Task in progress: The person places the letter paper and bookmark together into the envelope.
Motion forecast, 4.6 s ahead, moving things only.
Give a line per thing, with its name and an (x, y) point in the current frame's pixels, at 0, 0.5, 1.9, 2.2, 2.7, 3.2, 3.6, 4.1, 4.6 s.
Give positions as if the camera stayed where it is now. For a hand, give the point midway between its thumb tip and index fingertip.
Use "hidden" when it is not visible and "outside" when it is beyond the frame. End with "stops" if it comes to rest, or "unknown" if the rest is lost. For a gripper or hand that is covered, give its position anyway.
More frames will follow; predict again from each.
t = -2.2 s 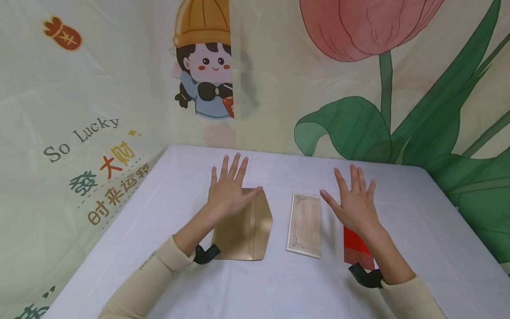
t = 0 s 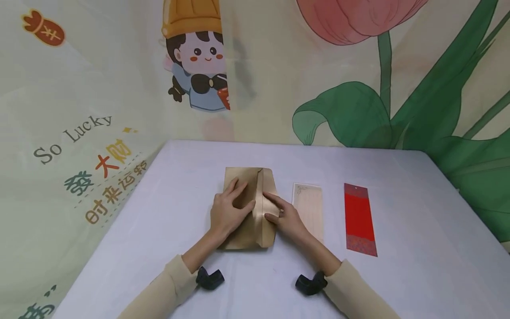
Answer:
cream letter paper: (308, 211) (300, 212) (268, 212) (262, 215) (259, 217) (255, 214) stops
left hand: (248, 191) (246, 197) (247, 199) stops
right hand: (264, 204) (296, 207) (267, 211) (259, 213) (261, 215) (255, 213) (258, 211) (254, 210) (254, 209)

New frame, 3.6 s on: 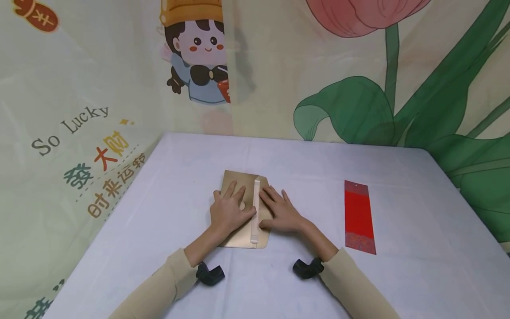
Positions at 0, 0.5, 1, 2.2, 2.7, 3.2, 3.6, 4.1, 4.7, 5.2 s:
red bookmark: (359, 216) (359, 216) (359, 216) (359, 216) (359, 216) (356, 215) (328, 208) (330, 207) (271, 208) (261, 214)
right hand: (258, 207) (254, 206) (254, 205) (251, 206) (252, 207) (347, 206) (323, 201) (325, 200) (277, 203) (264, 209)

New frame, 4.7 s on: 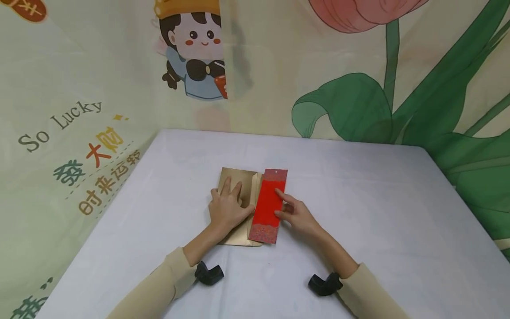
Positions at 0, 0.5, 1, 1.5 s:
red bookmark: (269, 206) (258, 213) (252, 212) (248, 212)
right hand: (275, 201) (261, 207) (251, 206) (248, 210)

